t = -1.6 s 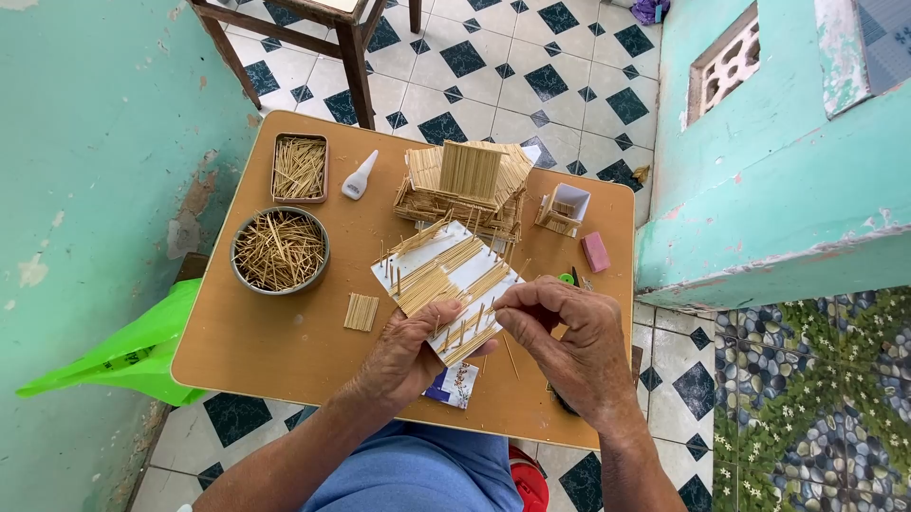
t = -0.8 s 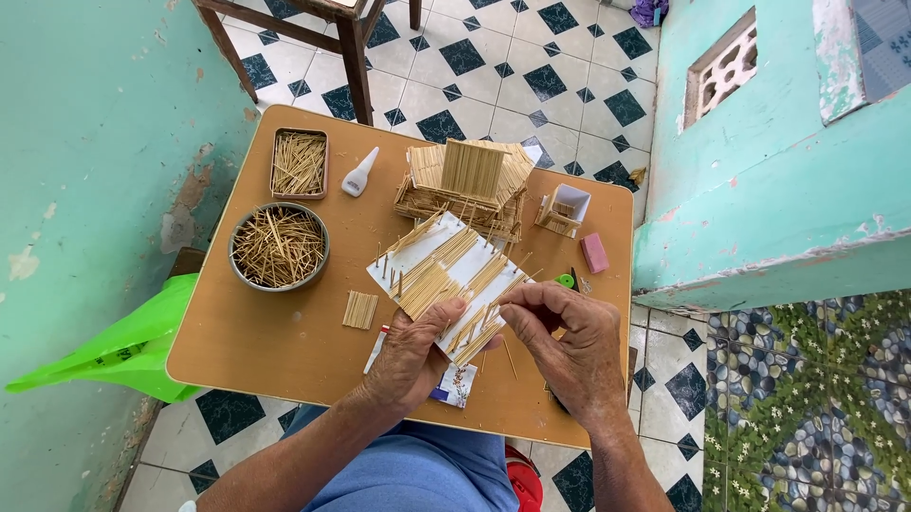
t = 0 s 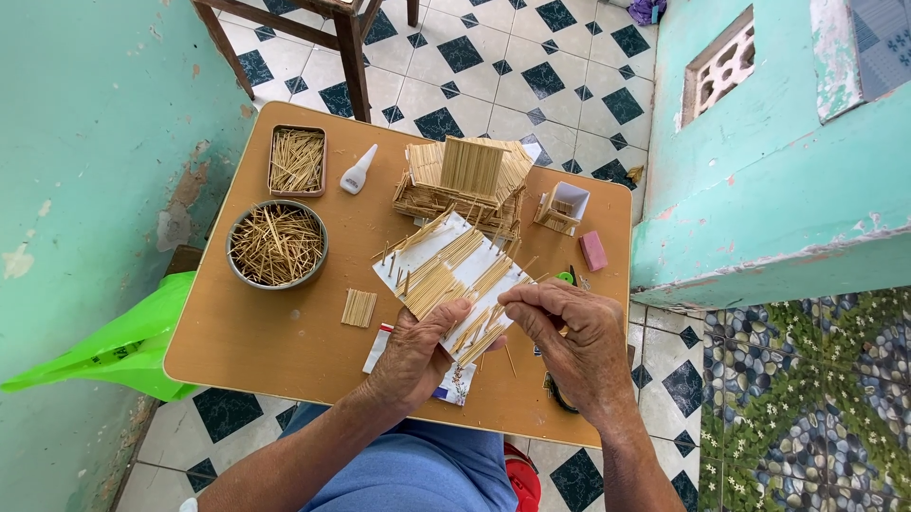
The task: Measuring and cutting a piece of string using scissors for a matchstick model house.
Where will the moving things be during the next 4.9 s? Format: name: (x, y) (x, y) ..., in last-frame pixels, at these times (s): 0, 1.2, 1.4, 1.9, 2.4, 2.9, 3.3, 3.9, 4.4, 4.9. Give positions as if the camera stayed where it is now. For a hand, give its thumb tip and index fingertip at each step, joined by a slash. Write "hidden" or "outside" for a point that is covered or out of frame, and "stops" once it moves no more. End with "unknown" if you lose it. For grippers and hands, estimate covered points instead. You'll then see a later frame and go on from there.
left hand: (475, 293)/(467, 269) (480, 294)/(470, 278) (479, 295)/(469, 281) (477, 299)/(469, 283) stops
right hand: (507, 298)/(501, 297) (508, 296)/(498, 298) (508, 297)/(497, 298) (514, 300)/(503, 304) (512, 295)/(514, 317) (506, 291)/(507, 312) (506, 291)/(511, 313) (509, 295)/(525, 321) stops

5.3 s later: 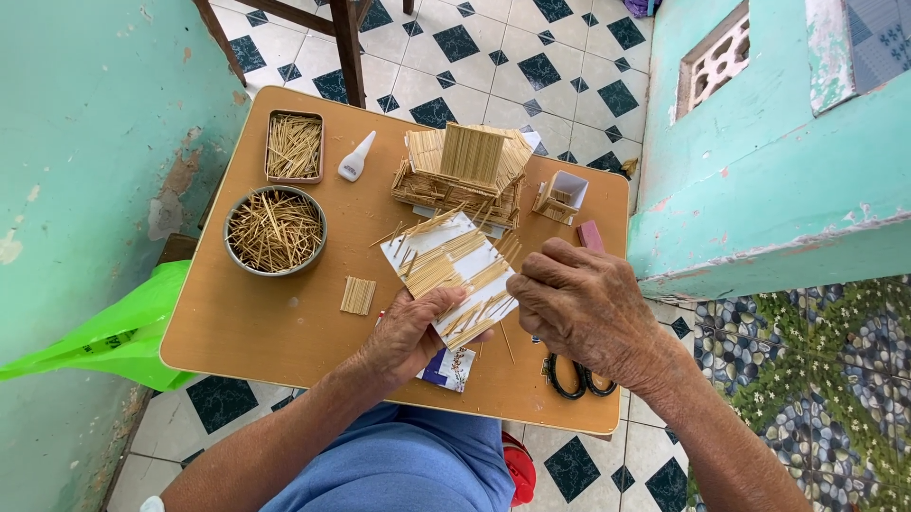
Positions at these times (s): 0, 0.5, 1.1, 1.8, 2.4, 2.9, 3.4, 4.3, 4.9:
thin wooden sticks: (500, 300) (552, 292) (532, 287) (498, 325) stops
left hand: (467, 287)/(463, 276) (474, 290)/(475, 293) (463, 285)/(459, 291) (464, 317)/(489, 324) (486, 335)/(494, 332) (490, 334)/(493, 327) (502, 328)/(503, 320) (498, 330)/(500, 327) (489, 325)/(493, 329)
right hand: (516, 282)/(541, 309) (588, 274)/(576, 285) (564, 269)/(555, 276) (536, 299)/(521, 308) (512, 312)/(523, 326) (511, 306)/(518, 320) (518, 301)/(517, 316) (506, 303)/(516, 322) (506, 308)/(522, 328)

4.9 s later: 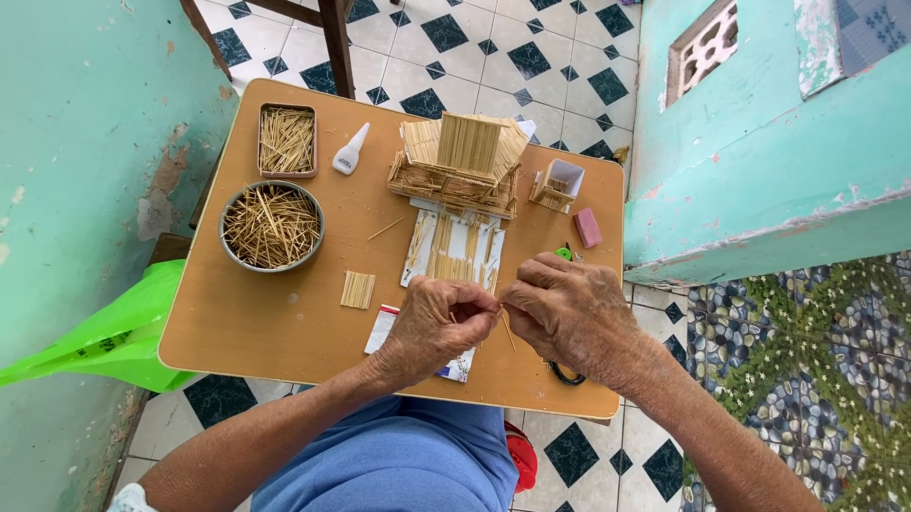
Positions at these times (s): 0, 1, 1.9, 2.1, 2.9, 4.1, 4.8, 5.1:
thin wooden sticks: (500, 307) (499, 308) (497, 306) (497, 304) (499, 319) (508, 326) (510, 333) (508, 338)
left hand: (492, 312)/(496, 316) (488, 311)/(495, 318) (488, 306)/(491, 318) (490, 306)/(494, 316) (487, 327)/(486, 334) (499, 329)/(502, 338) (507, 334)/(502, 343) (502, 336)/(500, 345)
right hand: (509, 294)/(526, 313) (511, 297)/(518, 311) (514, 299)/(522, 311) (514, 293)/(520, 308) (504, 308)/(508, 314) (513, 328)/(527, 319) (515, 321)/(517, 337) (509, 325)/(519, 340)

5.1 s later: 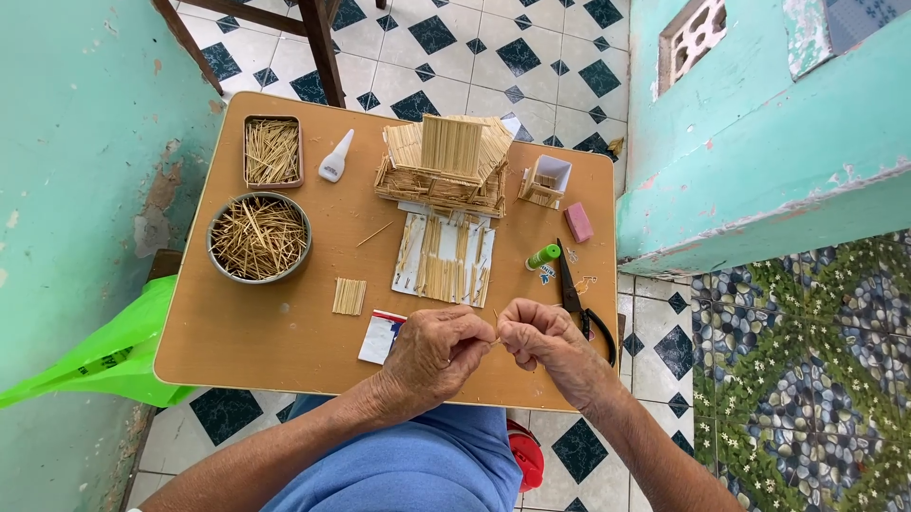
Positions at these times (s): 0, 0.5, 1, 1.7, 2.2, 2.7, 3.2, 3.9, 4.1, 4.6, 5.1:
thin wooden sticks: (497, 338) (495, 335) (496, 327) (501, 303) (513, 278) (517, 262) (478, 326) (477, 307) (477, 302) (476, 288) (466, 281)
left hand: (490, 337)/(488, 346) (490, 343)/(490, 350) (488, 338)/(493, 339) (505, 301)/(503, 304) (518, 277)/(515, 276) (518, 266)/(518, 263) (418, 254)/(424, 239) (409, 248)/(417, 234) (411, 244)/(417, 229) (438, 286)/(465, 275) (440, 280)/(463, 271)
right hand: (498, 325)/(509, 340) (547, 332)/(542, 336) (612, 389)/(615, 382) (503, 300)/(507, 299) (518, 269)/(518, 269) (521, 258)/(524, 261) (483, 315)/(484, 317) (434, 345)/(438, 344) (430, 346)/(434, 347) (481, 283)/(484, 285) (472, 273)/(476, 277)

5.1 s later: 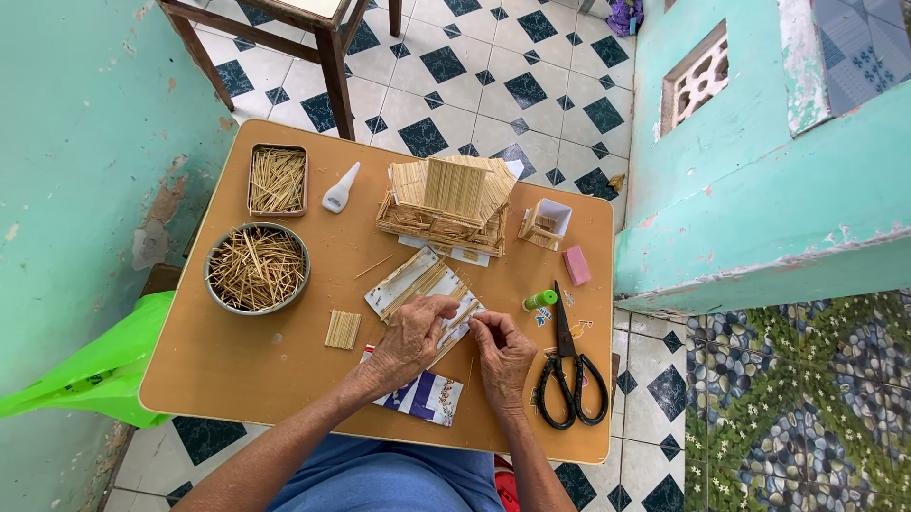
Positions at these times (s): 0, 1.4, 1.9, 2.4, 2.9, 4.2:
black scissors: (567, 354) (567, 354) (567, 354) (567, 354) (567, 353) (567, 400)
thin wooden sticks: (463, 321) (477, 323) (495, 329) (470, 306) (465, 304) hidden
left hand: (437, 319)/(460, 311) (471, 320)/(480, 324) (486, 326)/(486, 330) (464, 308)/(465, 313) (459, 305)/(464, 307) (530, 398)/(522, 405)
right hand: (469, 314)/(473, 317) (481, 319)/(485, 320) (518, 350)/(521, 336) (575, 389)/(589, 381) (563, 392)/(585, 393) (603, 459)/(577, 445)

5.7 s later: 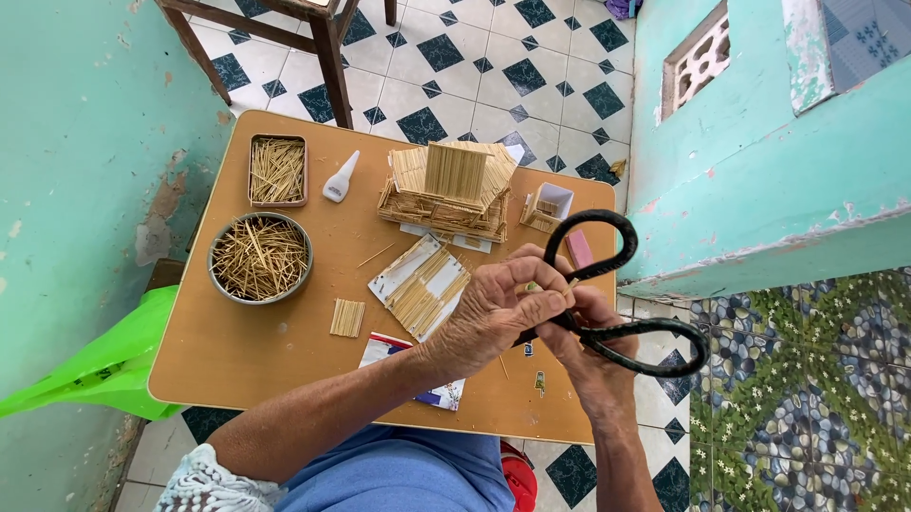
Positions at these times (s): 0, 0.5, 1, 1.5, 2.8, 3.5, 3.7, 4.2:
black scissors: (576, 310) (559, 319) (553, 315) (553, 329) (497, 310) (494, 311) (477, 320) (515, 306)
thin wooden sticks: (572, 284) (549, 298) (540, 283) (550, 280) hidden hidden hidden hidden
left hand: (565, 300)/(570, 300) (540, 308)/(545, 312) (530, 294)/(540, 303) (544, 294)/(549, 298) (451, 284)/(455, 288) stops
right hand: (541, 324)/(553, 300) (514, 316)/(513, 295) (530, 319)/(519, 290) (502, 331)/(517, 336) (470, 313)/(468, 308) (468, 312)/(466, 309) (461, 317)/(460, 316) (483, 303)/(479, 302)

